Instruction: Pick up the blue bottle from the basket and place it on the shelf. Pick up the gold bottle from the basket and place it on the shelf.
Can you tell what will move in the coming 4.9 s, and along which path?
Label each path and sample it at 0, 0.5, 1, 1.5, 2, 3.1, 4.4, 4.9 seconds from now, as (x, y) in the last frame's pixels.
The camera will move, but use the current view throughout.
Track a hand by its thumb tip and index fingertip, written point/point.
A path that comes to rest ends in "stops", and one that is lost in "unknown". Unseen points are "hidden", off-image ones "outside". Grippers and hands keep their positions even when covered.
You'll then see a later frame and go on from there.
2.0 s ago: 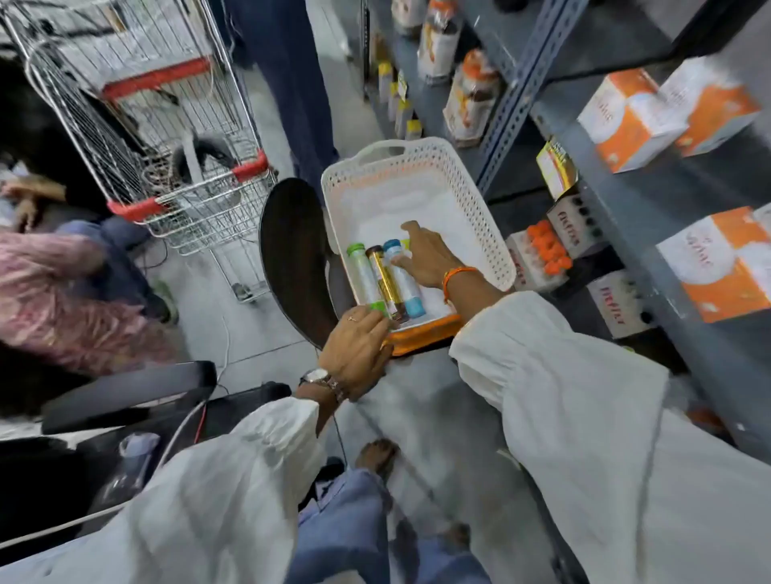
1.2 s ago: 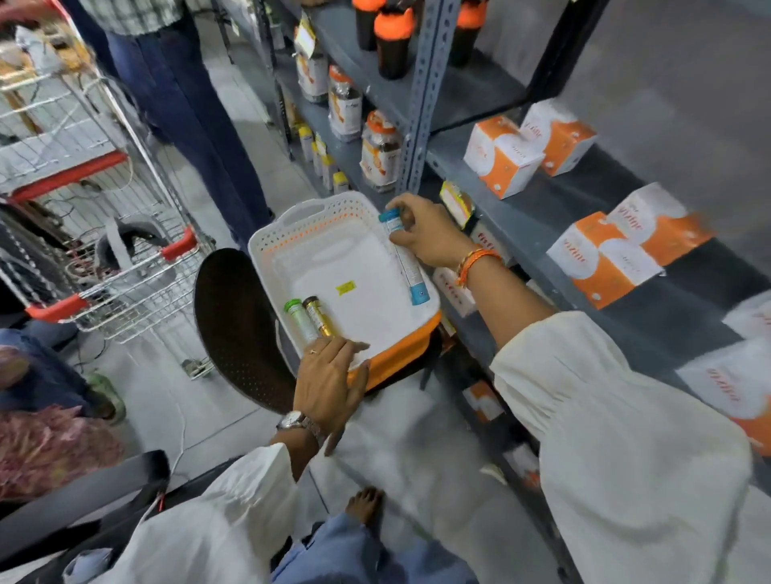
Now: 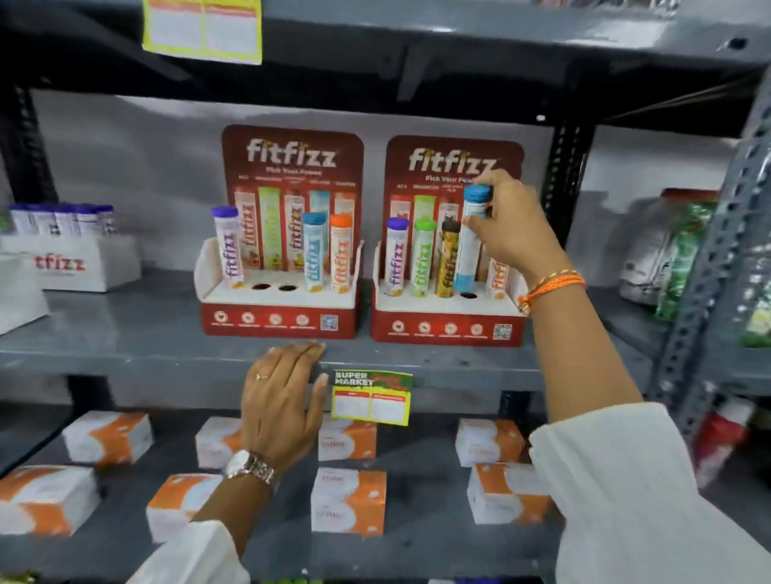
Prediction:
blue-capped tube bottle: (470, 240) (477, 252) stops
left hand: (319, 372)/(318, 349) (317, 369)/(313, 346) (318, 369)/(313, 346) (319, 370)/(313, 346) (320, 369)/(313, 346) (99, 551)/(86, 504) outside outside
right hand: (470, 216)/(476, 186) (483, 230)/(480, 204) (480, 219)/(474, 215) (486, 220)/(488, 213) (494, 234)/(469, 174) (231, 298)/(163, 238) outside outside

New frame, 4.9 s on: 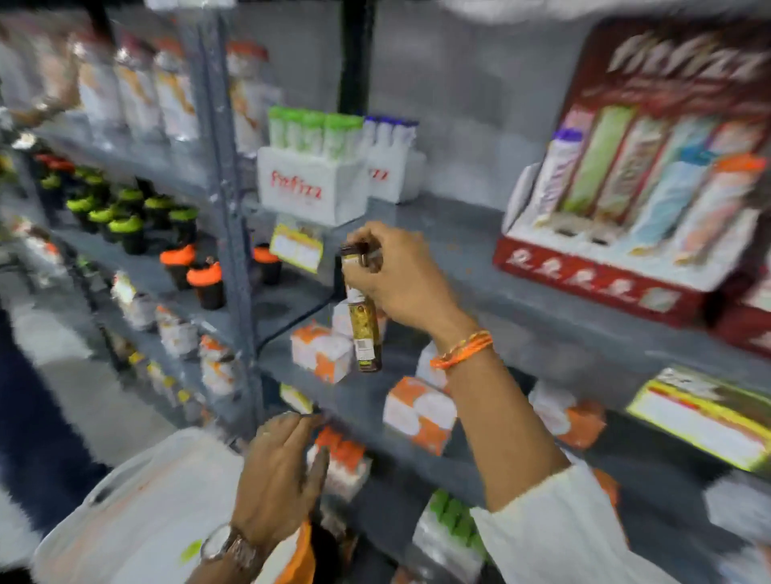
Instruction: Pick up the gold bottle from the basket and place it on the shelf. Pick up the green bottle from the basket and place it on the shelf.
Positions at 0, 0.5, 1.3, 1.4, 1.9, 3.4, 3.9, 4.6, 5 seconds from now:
gold tube bottle: (363, 311) (654, 177) (647, 184) (649, 184) (645, 191) hidden hidden (621, 200) (621, 200)
green-capped tube bottle: outside outside outside outside outside outside outside (324, 315) (582, 154)
left hand: (326, 445)/(327, 419) (505, 312)/(508, 272) (510, 314)/(509, 285) (510, 315)/(508, 285) (512, 316)/(509, 285) outside outside (287, 463)/(302, 449) (449, 325)/(459, 288)
right hand: (350, 269)/(349, 250) (633, 139)/(641, 123) (664, 152)/(625, 144) (657, 154)/(624, 149) (643, 170)/(626, 132) outside/(119, 583) outside (328, 287)/(322, 255) (585, 112)/(602, 73)

